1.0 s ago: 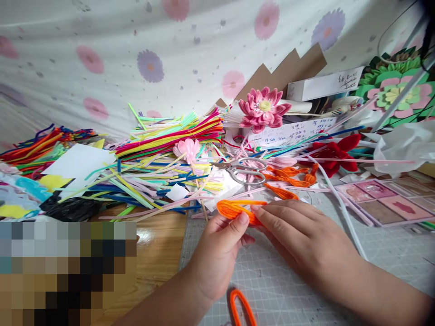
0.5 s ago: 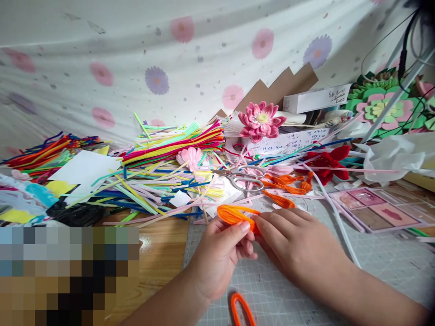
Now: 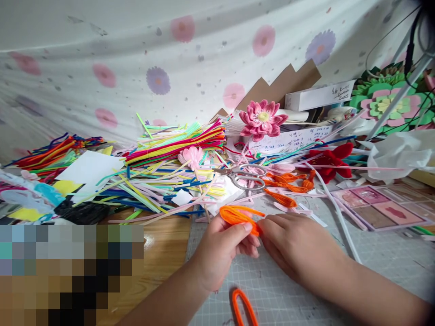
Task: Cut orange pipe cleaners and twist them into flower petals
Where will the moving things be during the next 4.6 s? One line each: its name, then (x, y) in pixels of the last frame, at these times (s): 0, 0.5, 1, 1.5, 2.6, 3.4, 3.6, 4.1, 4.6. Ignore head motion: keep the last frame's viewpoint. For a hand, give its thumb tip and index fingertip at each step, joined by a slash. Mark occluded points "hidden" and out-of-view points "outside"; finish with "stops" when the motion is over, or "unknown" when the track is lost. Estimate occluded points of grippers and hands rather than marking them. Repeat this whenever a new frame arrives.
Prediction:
orange pipe cleaner petal of nested loops: (241, 218) (238, 216) (232, 212) (233, 212) (236, 214) (246, 223) (244, 219) (246, 225) (239, 220)
left hand: (253, 225)/(252, 230) (252, 221)/(250, 229) (244, 212)/(240, 221) (245, 211)/(242, 223) (245, 215)/(245, 226) (252, 222)/(253, 238) (249, 219)/(250, 226) (252, 225)/(253, 230) (245, 218)/(241, 229)
right hand: (263, 237)/(264, 244) (255, 241)/(249, 249) (250, 234)/(250, 222) (248, 232)/(250, 223) (263, 241)/(254, 236) (256, 223)/(256, 236) (257, 228)/(254, 239) (260, 224)/(256, 232) (258, 235)/(257, 249)

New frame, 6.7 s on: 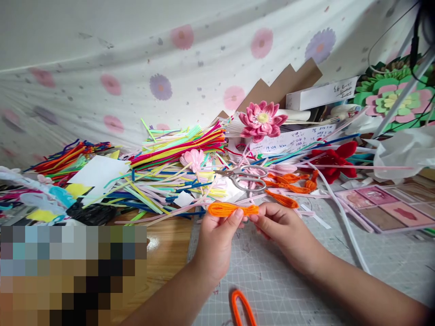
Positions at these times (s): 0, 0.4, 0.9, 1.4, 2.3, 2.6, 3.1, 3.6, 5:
orange pipe cleaner petal of nested loops: (231, 210) (233, 212) (239, 227) (230, 223) (241, 235) (237, 228) (248, 222) (240, 227) (239, 222)
left hand: (241, 210)/(241, 211) (243, 210)/(236, 204) (243, 223)/(249, 218) (238, 221)/(244, 221) (252, 242)/(246, 243) (247, 233)/(246, 232) (252, 226)/(242, 226) (250, 235)/(249, 240) (252, 231)/(250, 238)
right hand: (249, 216)/(256, 227) (247, 216)/(255, 228) (246, 222)/(251, 238) (257, 236)/(257, 247) (259, 262)/(255, 277) (248, 255)/(251, 266) (255, 241)/(254, 252) (257, 252)/(256, 266) (260, 242)/(257, 254)

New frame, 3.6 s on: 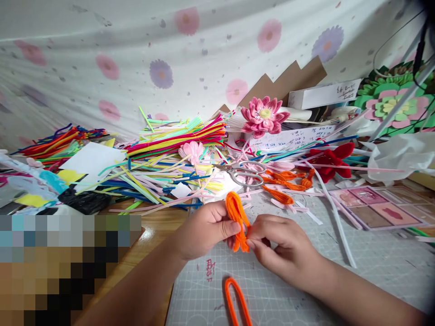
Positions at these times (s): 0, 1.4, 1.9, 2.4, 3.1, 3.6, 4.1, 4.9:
orange pipe cleaner petal of nested loops: (238, 218) (238, 213) (236, 224) (241, 211) (239, 209) (243, 217) (237, 206) (243, 215)
left hand: (248, 225)/(246, 231) (250, 222)/(248, 229) (248, 237)/(243, 238) (254, 216)/(250, 217) (243, 215)/(236, 230) (246, 225)/(247, 232) (249, 212)/(247, 225) (252, 228)/(244, 232)
right hand: (254, 243)/(251, 255) (256, 233)/(253, 244) (247, 241)/(246, 252) (259, 224)/(250, 227) (250, 224)/(250, 229) (251, 230)/(255, 234) (253, 221)/(253, 224) (252, 236)/(248, 204)

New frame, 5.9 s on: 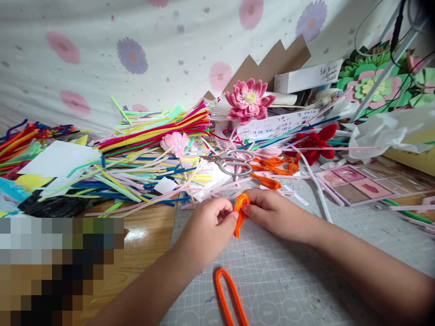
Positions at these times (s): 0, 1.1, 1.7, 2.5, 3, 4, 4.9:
orange pipe cleaner petal of nested loops: (240, 213) (239, 217) (239, 215) (241, 221) (239, 224) (242, 226) (244, 215)
left hand: (236, 214)/(236, 222) (235, 211)/(237, 207) (233, 205)/(234, 211) (232, 206)/(235, 202) (231, 215)/(236, 214) (233, 210)/(236, 217) (241, 210)/(239, 213)
right hand: (243, 207)/(240, 217) (241, 210)/(239, 211) (240, 207)/(242, 204) (242, 208)/(240, 212) (241, 217)/(240, 218) (239, 210)/(242, 217) (242, 205)/(240, 207)

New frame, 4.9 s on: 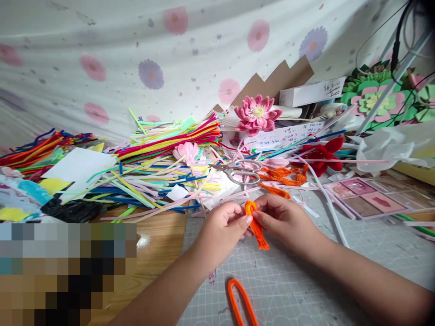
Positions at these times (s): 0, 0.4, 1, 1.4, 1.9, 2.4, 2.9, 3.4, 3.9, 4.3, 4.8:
orange pipe cleaner petal of nested loops: (256, 225) (243, 212) (242, 211) (245, 217) (247, 220) (246, 224) (251, 227) (250, 234) (248, 226) (247, 224) (245, 221)
left hand: (252, 219)/(250, 222) (241, 213)/(242, 211) (242, 211)/(240, 209) (246, 218)/(247, 223) (243, 219)/(242, 236) (243, 217)/(240, 236) (246, 220)/(243, 241) (249, 220)/(244, 245) (246, 217)/(247, 227) (241, 216)/(243, 226) (234, 217)/(232, 228)
right hand: (253, 214)/(252, 216) (246, 222)/(243, 216) (248, 221)/(251, 228) (246, 226)/(253, 244) (244, 231)/(260, 251) (243, 233)/(253, 253) (242, 233)/(255, 255) (244, 240)/(256, 272) (241, 231)/(247, 249) (241, 228)/(246, 247) (237, 225)/(243, 243)

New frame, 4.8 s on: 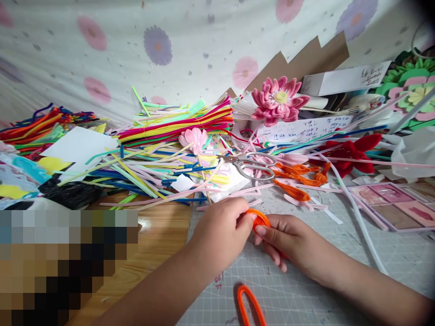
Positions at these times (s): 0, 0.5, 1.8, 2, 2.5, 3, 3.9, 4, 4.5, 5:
orange pipe cleaner petal of nested loops: (260, 222) (263, 235) (261, 234) (264, 238) (269, 250) (272, 247) (267, 226) (267, 226) (264, 225) (259, 226)
left hand: (247, 215)/(244, 228) (260, 215)/(244, 235) (261, 218)/(252, 247) (260, 217)/(247, 240) (265, 229)/(246, 248) (275, 226)/(265, 257) (277, 230)/(268, 238) (277, 230)/(269, 237) (273, 228)/(262, 234) (275, 229)/(259, 244)
right hand: (251, 226)/(257, 247) (254, 236)/(261, 261) (256, 238)/(258, 259) (260, 247)/(261, 270) (260, 257)/(265, 283) (265, 258)/(270, 288) (265, 238)/(266, 263) (265, 237)/(265, 262) (257, 236)/(263, 262) (259, 245)/(266, 269)

